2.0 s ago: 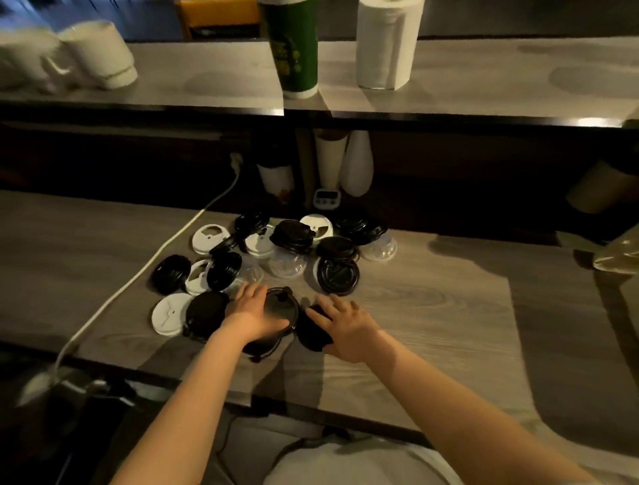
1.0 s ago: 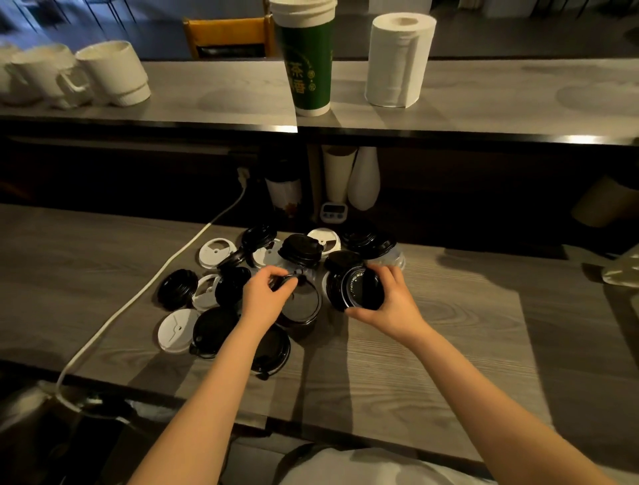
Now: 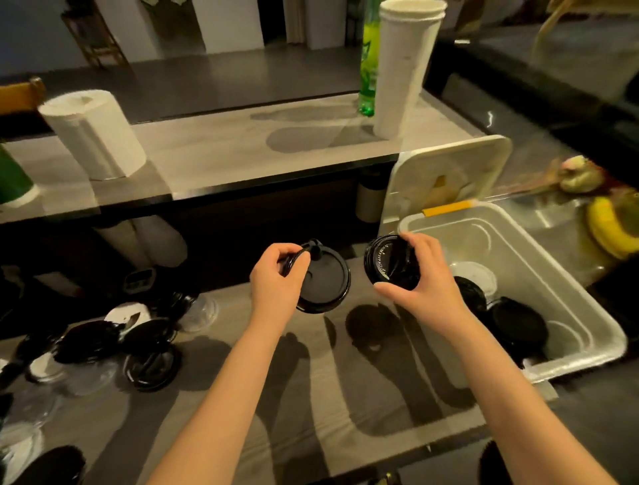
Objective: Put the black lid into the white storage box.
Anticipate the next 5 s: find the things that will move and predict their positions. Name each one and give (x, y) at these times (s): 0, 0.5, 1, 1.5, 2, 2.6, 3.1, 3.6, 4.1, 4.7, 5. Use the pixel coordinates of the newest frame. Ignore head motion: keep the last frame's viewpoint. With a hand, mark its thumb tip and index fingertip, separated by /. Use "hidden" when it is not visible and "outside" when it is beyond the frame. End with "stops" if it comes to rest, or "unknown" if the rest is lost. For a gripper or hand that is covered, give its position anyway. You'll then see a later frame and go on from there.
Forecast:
large black lid with plug: (319, 278) (399, 272) (431, 256) (494, 256) (535, 316) (524, 322) stops
ridged black cup lid: (391, 263) (456, 294) (465, 299) (465, 299) (465, 299) (465, 299) (465, 299) (465, 299) hidden hidden hidden
flat black lid with plug: (88, 340) (88, 340) (88, 340) (88, 340) (88, 340) (88, 340) (88, 340) (88, 340) (88, 340) (97, 349) (71, 331)
ridged black cup lid: (175, 304) (175, 304) (175, 304) (175, 304) (175, 304) (175, 304) (175, 304) (175, 304) (175, 304) (184, 320) (154, 308)
left hand: (304, 253)/(301, 249) (381, 249)/(378, 243) (412, 233)/(410, 228) (503, 287)/(469, 225) (475, 304)/(457, 295) (478, 295)/(461, 288) (350, 280)/(332, 256) (188, 348)/(165, 323) (102, 357)/(81, 323) (107, 357)/(83, 335) (81, 341)/(42, 308)
right hand: (374, 285)/(397, 232) (451, 310)/(461, 290) (450, 251)/(442, 242) (508, 244)/(498, 226) (533, 307)/(511, 287) (514, 288)/(502, 264) (385, 273)/(376, 242) (235, 326)/(227, 292) (171, 330)/(175, 290) (169, 342)/(188, 306) (135, 333)/(159, 284)

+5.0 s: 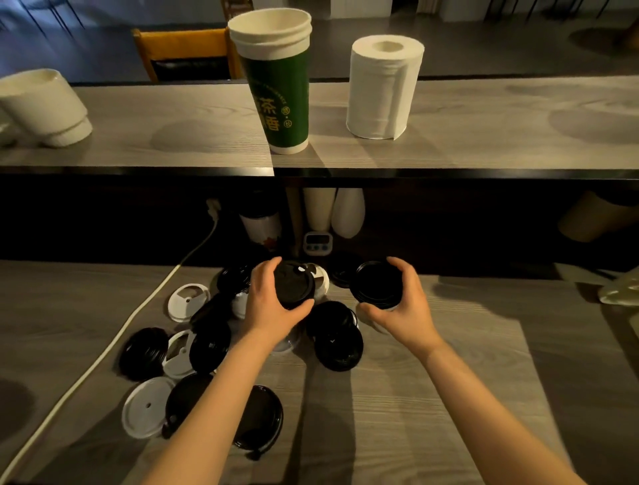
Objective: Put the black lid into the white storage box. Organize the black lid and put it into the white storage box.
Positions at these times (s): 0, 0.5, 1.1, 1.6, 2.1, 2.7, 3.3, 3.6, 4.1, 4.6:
flat black lid with plug: (293, 284) (353, 275) (637, 318) outside outside outside outside stops
ridged black cup lid: (377, 284) (449, 280) outside outside outside outside outside outside hidden hidden
left hand: (309, 298)/(280, 256) (374, 300)/(334, 239) outside/(622, 267) outside outside outside outside (494, 329)/(464, 289) (326, 355)/(303, 326) (326, 350)/(311, 338)
right hand: (359, 306)/(385, 260) (422, 301)/(456, 252) outside outside outside outside outside (555, 332)/(543, 285) (367, 357)/(365, 329) (346, 341)/(345, 335)

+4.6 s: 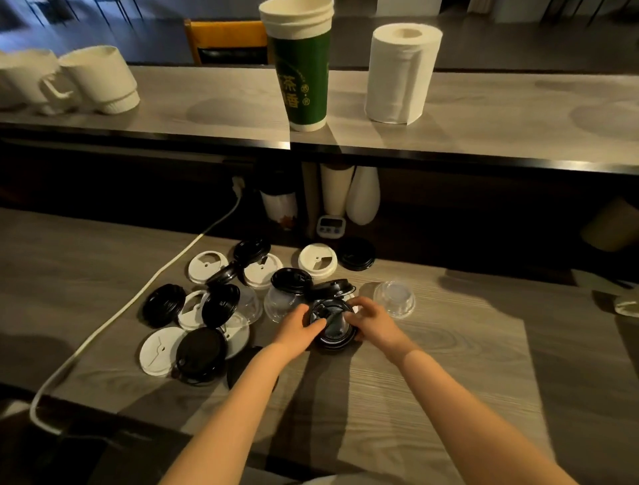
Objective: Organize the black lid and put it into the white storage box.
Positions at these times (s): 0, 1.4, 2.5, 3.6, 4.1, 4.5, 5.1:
ridged black cup lid: (332, 323) (391, 277) outside outside outside outside outside
flat black lid with plug: (332, 290) (480, 295) outside outside outside outside outside
left hand: (324, 320)/(312, 310) (387, 274)/(380, 260) outside outside outside outside outside
right hand: (344, 315)/(344, 309) (487, 266)/(482, 261) outside outside outside outside outside

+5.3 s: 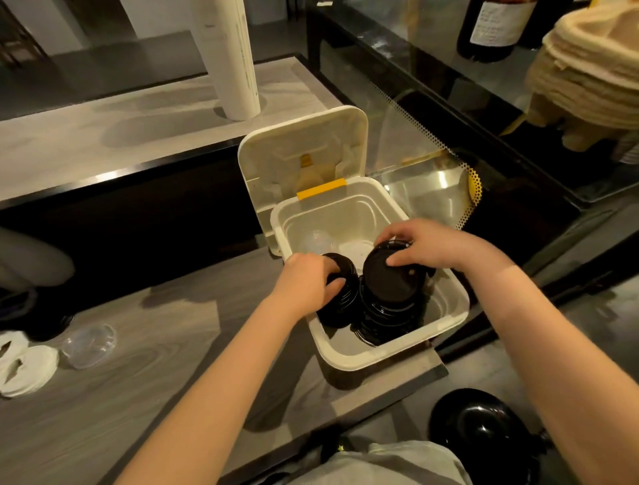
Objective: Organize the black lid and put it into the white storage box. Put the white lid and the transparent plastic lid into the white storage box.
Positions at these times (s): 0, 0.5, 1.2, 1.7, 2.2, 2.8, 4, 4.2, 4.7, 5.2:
flat black lid with plug: (393, 271) (392, 291) (381, 297) stops
white cup lid: (9, 347) (9, 347) (9, 347) (9, 347) (9, 347) outside outside outside outside outside
white cup lid: (29, 370) (29, 370) (29, 370) (29, 370) (24, 374) (9, 353) outside outside outside outside
transparent dome lid: (89, 345) (89, 345) (89, 345) (89, 345) (89, 345) (89, 345) hidden hidden (86, 345) (16, 332)
left hand: (345, 276)/(338, 272) (340, 278)/(335, 269) (113, 312)/(100, 288) outside outside outside outside outside outside outside
right hand: (385, 262)/(373, 247) (383, 268)/(376, 249) (152, 292)/(155, 256) (16, 397)/(28, 365) (5, 402)/(15, 356) outside/(16, 324) outside outside (83, 366)/(83, 323) (7, 358)/(13, 299)

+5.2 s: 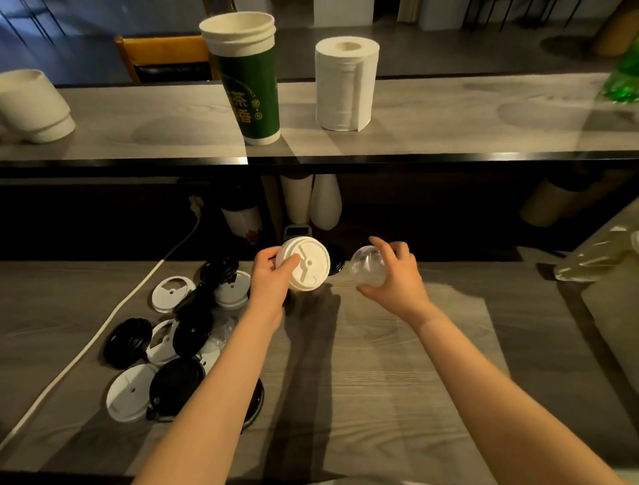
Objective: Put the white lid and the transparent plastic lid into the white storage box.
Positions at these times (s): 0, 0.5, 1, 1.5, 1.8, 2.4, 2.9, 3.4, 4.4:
white cup lid: (303, 264) (405, 239) (617, 249) outside outside outside outside outside outside
white cup lid: (305, 263) (407, 238) (616, 248) outside outside outside outside outside outside
transparent dome lid: (368, 266) (486, 246) outside outside outside outside outside stops
left hand: (296, 255)/(285, 248) (394, 231)/(379, 219) (605, 238)/(585, 225) outside outside outside/(638, 249) outside outside outside
right hand: (357, 285)/(371, 237) (458, 266)/(498, 216) outside outside outside outside outside outside outside

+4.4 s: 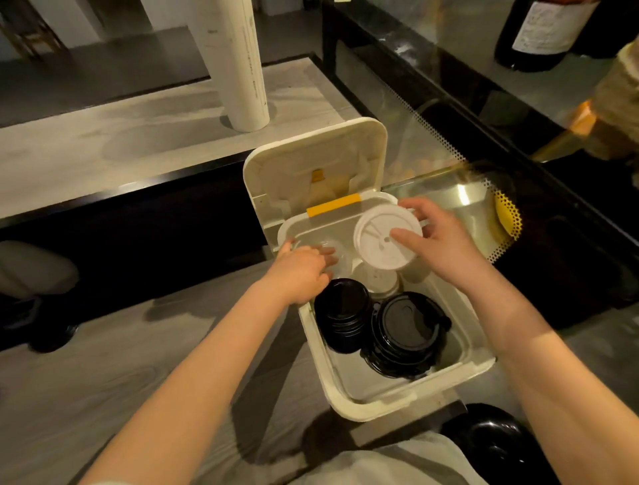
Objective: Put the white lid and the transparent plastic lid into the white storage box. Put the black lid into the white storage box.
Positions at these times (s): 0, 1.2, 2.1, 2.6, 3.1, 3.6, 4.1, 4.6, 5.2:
white cup lid: (387, 238) (375, 265) (377, 274) (377, 274) hidden hidden hidden hidden hidden
white cup lid: (387, 237) (375, 263) (377, 272) (377, 272) hidden hidden hidden hidden hidden
left hand: (330, 267)/(339, 253) (346, 280)/(334, 256) (325, 261)/(318, 238) (178, 294)/(150, 256) outside outside outside outside outside
right hand: (389, 231)/(394, 205) (365, 267)/(352, 244) (351, 252)/(351, 222) (219, 277)/(219, 243) outside outside outside outside outside

